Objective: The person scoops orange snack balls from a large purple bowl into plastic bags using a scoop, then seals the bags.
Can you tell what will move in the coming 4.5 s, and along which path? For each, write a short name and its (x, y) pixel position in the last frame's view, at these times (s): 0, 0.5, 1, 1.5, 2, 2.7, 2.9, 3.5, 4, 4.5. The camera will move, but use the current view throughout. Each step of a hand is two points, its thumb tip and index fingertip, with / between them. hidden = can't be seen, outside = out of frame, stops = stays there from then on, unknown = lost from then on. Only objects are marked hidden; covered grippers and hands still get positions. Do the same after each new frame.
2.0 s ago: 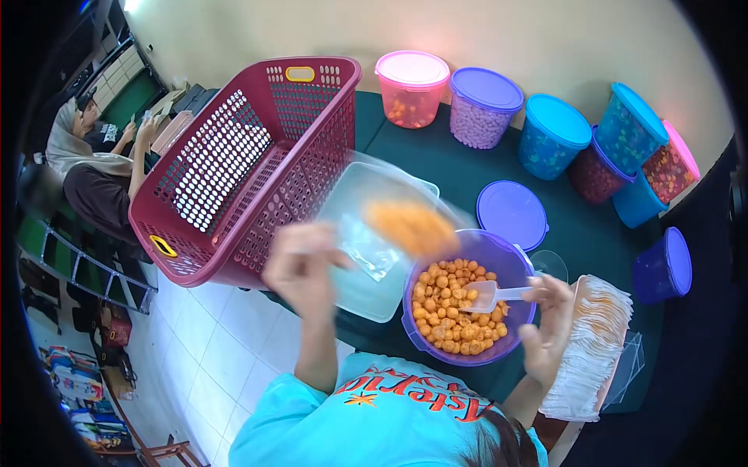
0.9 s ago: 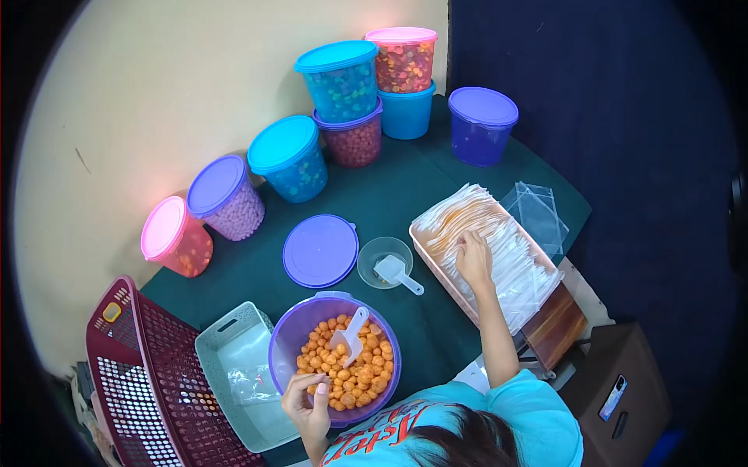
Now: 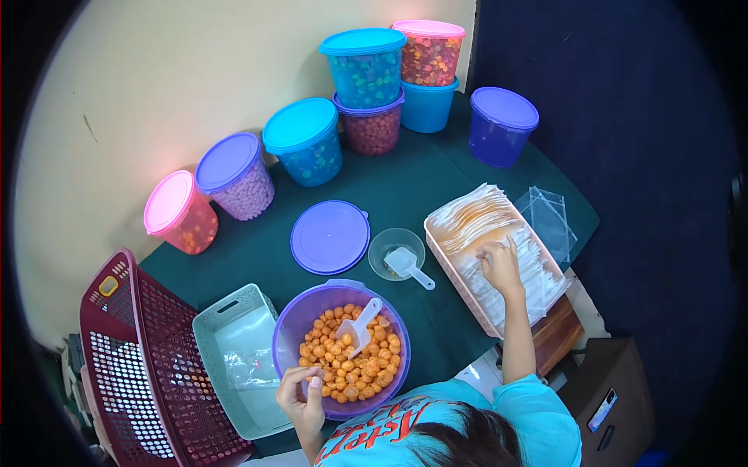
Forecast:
clear plastic zip bag: hidden (507, 275) (525, 241) (332, 392) (330, 413) (299, 424) (304, 420) (261, 419) (305, 392) (321, 390)
large translucent plastic scoop: (356, 329) (356, 329) (356, 329) (356, 329) hidden hidden hidden (352, 337) (340, 356) (348, 381)
left hand: (317, 377)/(314, 370) (314, 378)/(312, 372) (305, 378)/(306, 369) (257, 399)/(319, 333) (275, 418)/(322, 344) (316, 455)/(287, 361) (321, 453)/(301, 373) (289, 435)/(229, 391) (327, 408)/(283, 366) (351, 408)/(318, 360)
right hand: (486, 258)/(481, 256) (493, 265)/(481, 262) (544, 237)/(546, 232) (341, 366)/(340, 346) (320, 384)/(292, 372) (343, 406)/(342, 411) (347, 404)/(342, 407) (356, 329)/(356, 320) (356, 344)/(356, 333) (365, 374)/(361, 364)

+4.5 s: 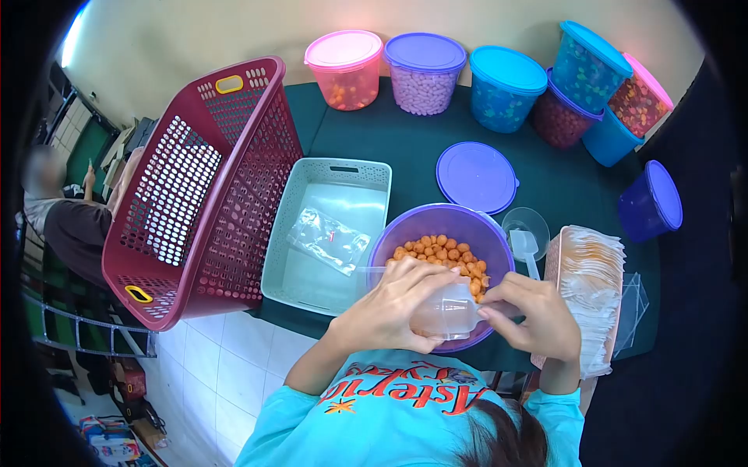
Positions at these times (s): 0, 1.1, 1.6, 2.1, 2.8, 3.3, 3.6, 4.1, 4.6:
clear plastic zip bag: (428, 304) (363, 232) (375, 232) (384, 308) (348, 310) (364, 308) (364, 307) (361, 314) (363, 313)
large translucent plastic scoop: (451, 312) (400, 266) (412, 262) (430, 326) (455, 241) (436, 240) (417, 263) (420, 290) (415, 298)
left hand: (434, 338)/(457, 274) (393, 269)/(406, 245) (389, 277)/(346, 242) (425, 359)/(438, 283) (361, 344)/(343, 268) (365, 348)/(364, 266) (363, 350)/(363, 269) (365, 356)/(365, 272) (369, 356)/(368, 274)
right hand: (485, 316)/(488, 304) (431, 319)/(429, 324) (445, 311)/(434, 308) (459, 341)/(460, 339) (475, 257)/(478, 252) (461, 249)/(462, 244) (440, 261)/(445, 257) (445, 283)/(454, 289) (439, 294)/(446, 296)

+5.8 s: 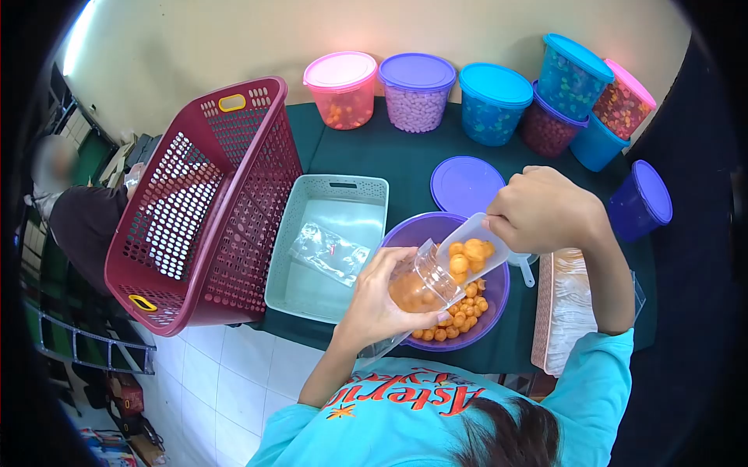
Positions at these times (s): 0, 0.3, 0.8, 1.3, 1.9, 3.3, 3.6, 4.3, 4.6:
clear plastic zip bag: (414, 292) (416, 292) (325, 312) (344, 309) (320, 255) (444, 255) (439, 248) (440, 247) (448, 249)
large translucent plastic scoop: (470, 250) (461, 257) (472, 281) (440, 297) (460, 272) (494, 223) (511, 212) (439, 271) (439, 271)
left hand: (440, 315)/(415, 255) (443, 316)/(420, 250) (294, 334)/(340, 270) (317, 318)/(367, 276) (292, 282)/(277, 206) (473, 280)/(447, 213) (455, 277)/(429, 207) (459, 308)/(414, 206) (462, 324)/(425, 218)
right hand: (494, 221)/(511, 229) (489, 234)/(512, 242) (492, 269)/(500, 270) (452, 281)/(461, 283) (476, 243)/(490, 253) (518, 193)/(536, 208) (533, 188)/(539, 202) (461, 260)/(450, 210) (481, 251)/(458, 207)

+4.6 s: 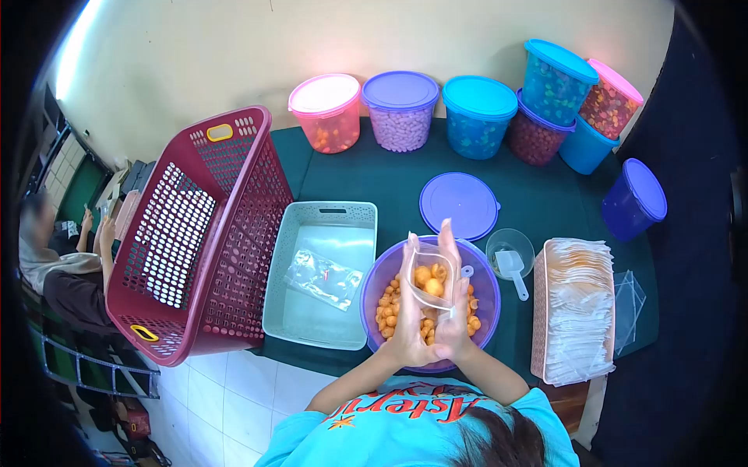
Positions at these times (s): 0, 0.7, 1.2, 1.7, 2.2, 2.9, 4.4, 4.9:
clear plastic zip bag: (429, 280) (423, 292) (431, 316) (426, 334) (421, 333) (159, 341) hidden (230, 306)
left hand: (444, 353)/(407, 249) (398, 297)/(413, 252) (417, 314)/(420, 306) (418, 342)/(417, 335) (365, 358)/(379, 339) (112, 384)/(103, 373) (454, 418)/(451, 412) (451, 399)/(447, 393)
right hand: (461, 282)/(439, 235) (434, 289)/(441, 252) (450, 316)/(452, 309) (438, 343)/(435, 333) (419, 357)/(413, 346) (215, 368)/(202, 329) (595, 322)/(599, 315) (597, 316)/(598, 313)

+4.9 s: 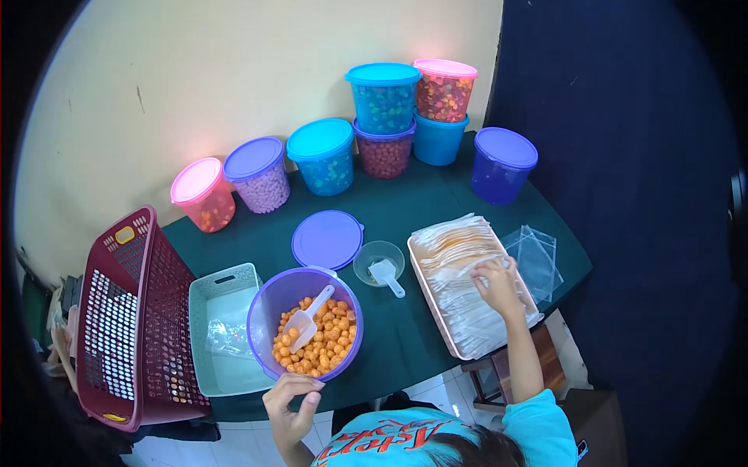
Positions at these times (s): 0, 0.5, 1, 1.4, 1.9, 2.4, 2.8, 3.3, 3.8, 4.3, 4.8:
clear plastic zip bag: (486, 297) (345, 347) (216, 365) (202, 377) (219, 390) (248, 385) (266, 379) (257, 379) (228, 340) (217, 334) (239, 360)
left hand: (317, 391)/(314, 388) (252, 339)/(276, 327) (210, 422)/(162, 319) (234, 419)/(195, 338) (254, 434)/(212, 349) (294, 425)/(237, 347) (317, 416)/(238, 344) (306, 397)/(225, 351) (253, 384)/(246, 372) (242, 389)/(205, 361) (260, 388)/(214, 336)
right hand: (478, 280)/(477, 277) (398, 301)/(402, 289) (270, 374)/(279, 366) (227, 400)/(231, 385) (212, 380)/(221, 378) (239, 367)/(240, 369) (261, 353)/(251, 360) (267, 383)/(268, 386) (256, 386)/(254, 382) (245, 375)/(246, 374) (257, 380)/(259, 378)

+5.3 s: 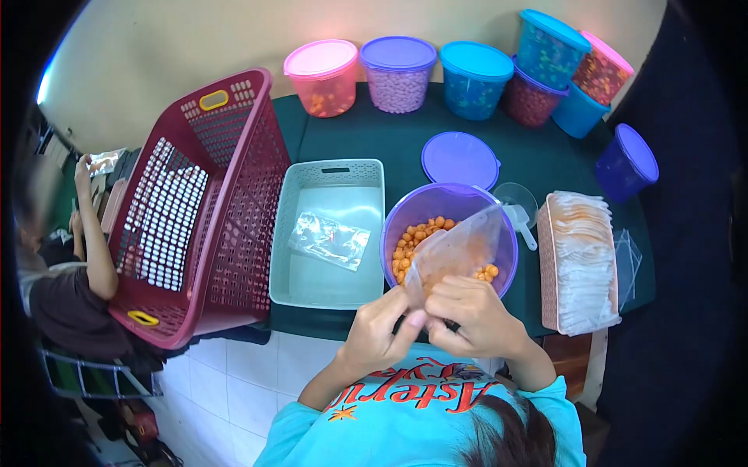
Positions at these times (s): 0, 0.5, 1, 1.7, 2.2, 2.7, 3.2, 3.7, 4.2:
clear plastic zip bag: (453, 257) (385, 255) (415, 263) (409, 268) (383, 296) (389, 303) (384, 298) (383, 297) (388, 271)
large translucent plastic scoop: (444, 244) (444, 244) (444, 244) (444, 244) (433, 247) (418, 228) (423, 246) (434, 266) (459, 238)
left hand: (421, 311)/(409, 313) (409, 313)/(395, 326) (429, 288)/(396, 216) (419, 298)/(408, 229) (395, 318)/(370, 261) (405, 329)/(380, 270) (395, 326)/(385, 265) (393, 327)/(386, 263) (408, 307)/(385, 229)
right hand: (434, 319)/(439, 317) (438, 292)/(433, 286) (440, 281)/(437, 270) (439, 274)/(438, 266) (443, 250)/(453, 229) (446, 221)/(437, 216) (436, 236)/(430, 229) (448, 255)/(452, 255) (469, 207)/(477, 219)

